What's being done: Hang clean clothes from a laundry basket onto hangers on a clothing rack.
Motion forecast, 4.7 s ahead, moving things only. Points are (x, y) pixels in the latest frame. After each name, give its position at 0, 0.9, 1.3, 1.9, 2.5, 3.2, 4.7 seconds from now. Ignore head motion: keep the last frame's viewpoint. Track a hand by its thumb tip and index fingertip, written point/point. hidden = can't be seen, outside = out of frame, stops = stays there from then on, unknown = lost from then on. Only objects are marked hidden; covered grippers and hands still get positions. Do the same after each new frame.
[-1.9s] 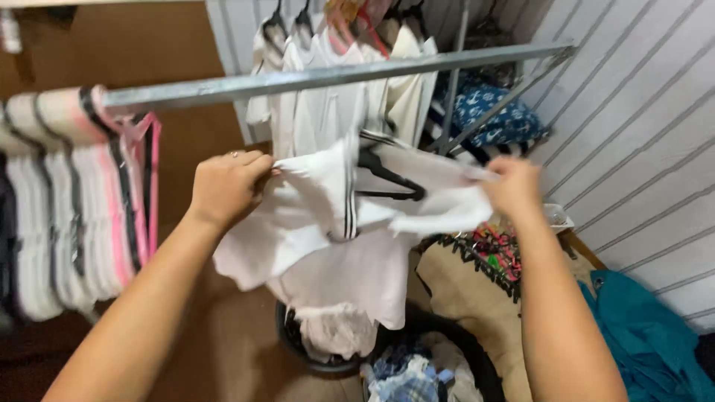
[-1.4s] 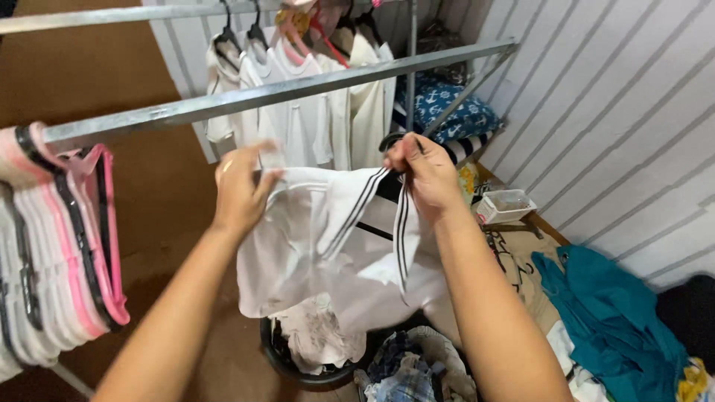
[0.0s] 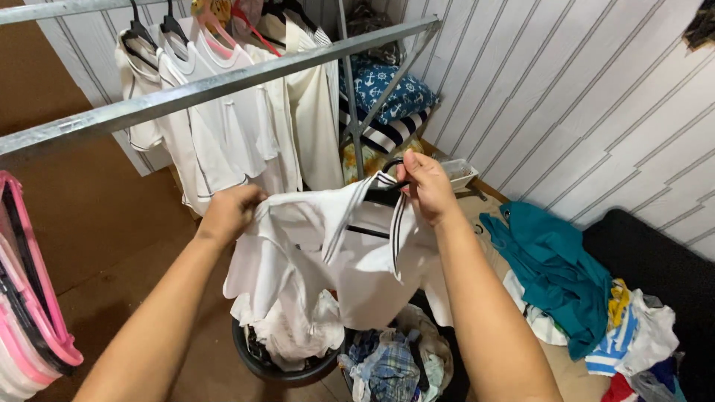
white polo shirt with striped collar: (341, 257) (325, 260) (321, 260) (309, 245) (165, 139) (142, 124) hidden
black plastic hanger: (380, 198) (329, 194) (314, 182) (261, 181) (81, 31) (56, 13) hidden
white T-shirt with lettering: (293, 333) (293, 333) (293, 333) (293, 333) (293, 333) (293, 333) (292, 299)
left hand: (255, 201)/(262, 193) (285, 204)/(277, 204) (261, 193)/(252, 194) (214, 185)/(210, 172) (118, 157)/(18, 173) (146, 169)/(64, 160) (296, 316)/(300, 300)
right hand: (408, 151)/(402, 176) (369, 147)/(347, 162) (386, 236)/(387, 230) (362, 223)/(356, 215) (169, 102)/(173, 89) (123, 73)/(107, 49) (326, 327)/(327, 322)

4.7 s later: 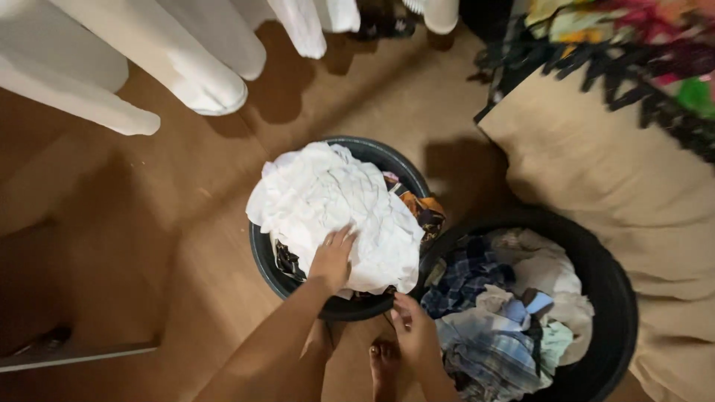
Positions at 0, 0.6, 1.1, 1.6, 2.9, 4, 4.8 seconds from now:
white T-shirt with lettering: (341, 218) (357, 236) outside hidden hidden hidden hidden
left hand: (343, 264)/(352, 233) (336, 249)/(338, 247) unknown
right hand: (393, 309)/(397, 293) (369, 316)/(417, 271) unknown

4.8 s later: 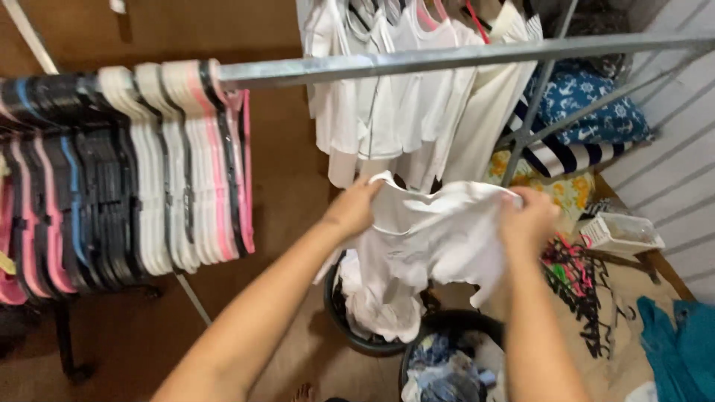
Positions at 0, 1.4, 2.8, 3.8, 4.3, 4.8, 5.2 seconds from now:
white T-shirt with lettering: (430, 240) (384, 279) (502, 293) (503, 305) (510, 313) (506, 331) (477, 319)
pink plastic hanger: (235, 112) (374, 168) (659, 283) (588, 251) (615, 245) (574, 267) (498, 228)
left hand: (366, 206)/(384, 180) (382, 230)/(398, 210) (569, 222)/(566, 207) (514, 218)/(499, 209) (489, 215)/(480, 184) (484, 226)/(482, 223) (434, 200)/(429, 200)
right hand: (498, 197)/(507, 190) (389, 209)/(390, 209) (672, 325)/(685, 326) (659, 329)/(648, 308) (693, 330)/(702, 323) (647, 335)/(647, 332) (576, 342)/(573, 328)

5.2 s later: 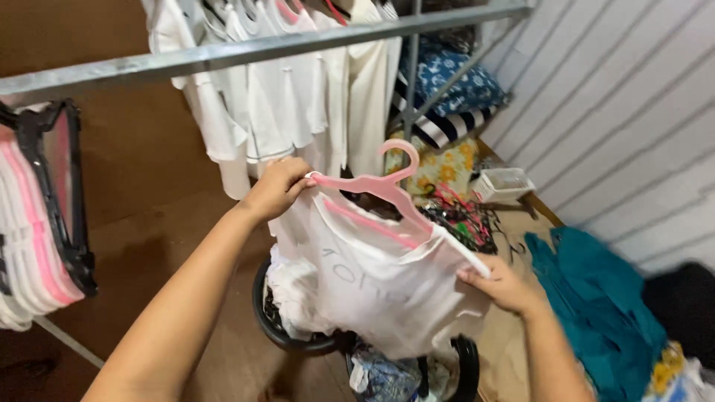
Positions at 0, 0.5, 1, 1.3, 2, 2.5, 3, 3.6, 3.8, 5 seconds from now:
white polo shirt with striped collar: (201, 95) (201, 95) (201, 95) (201, 95) (201, 95) (200, 68) (212, 88) stops
white T-shirt with lettering: (380, 285) (271, 203) (173, 91) (172, 95) (179, 110) stops
pink plastic hanger: (378, 195) (225, 130) (146, 1) outside (140, 3) (151, 10) stops
white sleeveless top: (295, 296) (295, 296) (295, 296) (295, 296) (295, 296) (295, 296) (295, 296) (295, 296) (311, 291) (320, 262)
left hand: (311, 181)/(307, 182) (226, 207)/(212, 193) (199, 244)/(188, 230) (191, 253)/(179, 236) (198, 255)/(193, 243) (194, 256)/(188, 245) (227, 261)/(222, 247) (308, 296)/(311, 287) (317, 302)/(321, 295) (301, 246)/(304, 237)
right hand: (458, 280)/(455, 269) (289, 178)/(290, 176) (176, 37)/(183, 48) (155, 25)/(162, 30) (148, 29)/(160, 35) (226, 64)/(210, 39) (260, 205)/(260, 198) (333, 316)/(338, 306) (333, 315)/(338, 307) (343, 230)/(346, 222)

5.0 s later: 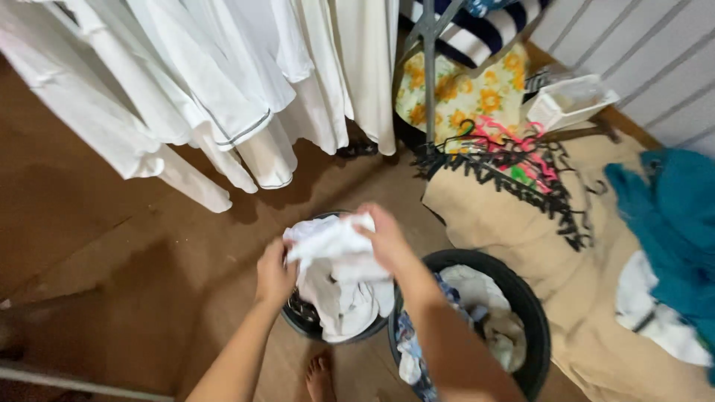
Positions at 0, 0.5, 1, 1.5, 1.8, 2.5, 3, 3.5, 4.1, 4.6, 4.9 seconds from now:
white sleeveless top: (335, 257) (365, 263) (435, 267) (352, 233) (343, 332) outside outside (277, 379) (218, 317) (225, 343) (254, 333)
black plastic hanger: outside outside outside outside outside outside outside outside (282, 293) (350, 220) (384, 193)
left hand: (297, 262)/(297, 248) (358, 256)/(353, 213) (302, 237)/(315, 225) (267, 295)/(263, 288) (182, 344)/(205, 312) outside/(162, 401) outside outside/(171, 376) (80, 331)/(147, 281) outside outside
right hand: (354, 228)/(357, 214) (414, 209)/(358, 203) outside (539, 306)/(531, 296) (489, 239)/(487, 226) outside outside unknown

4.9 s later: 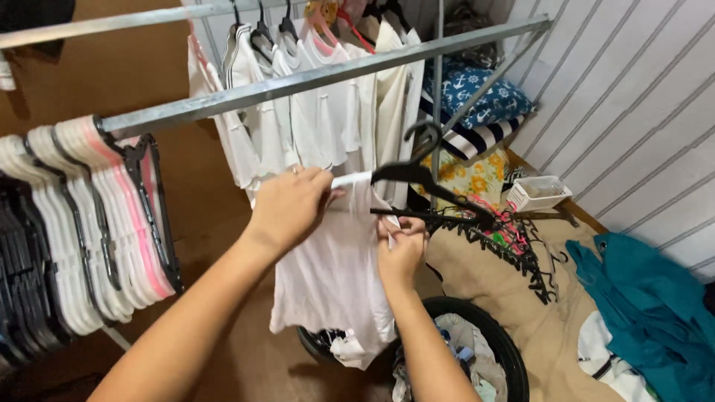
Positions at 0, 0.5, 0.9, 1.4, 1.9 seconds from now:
white sleeveless top: (330, 262) (327, 275) (340, 280) (356, 264) (375, 276)
black plastic hanger: (411, 181) (395, 200) (360, 226) (373, 218) (380, 223)
left hand: (341, 192)/(324, 189) (321, 207)/(307, 202) (291, 222)/(289, 219) (311, 228)/(309, 221) (312, 230)/(304, 222)
right hand: (378, 229)/(382, 222) (389, 261)/(393, 243) (435, 267)/(431, 255) (418, 241)/(427, 231) (439, 252)/(446, 222)

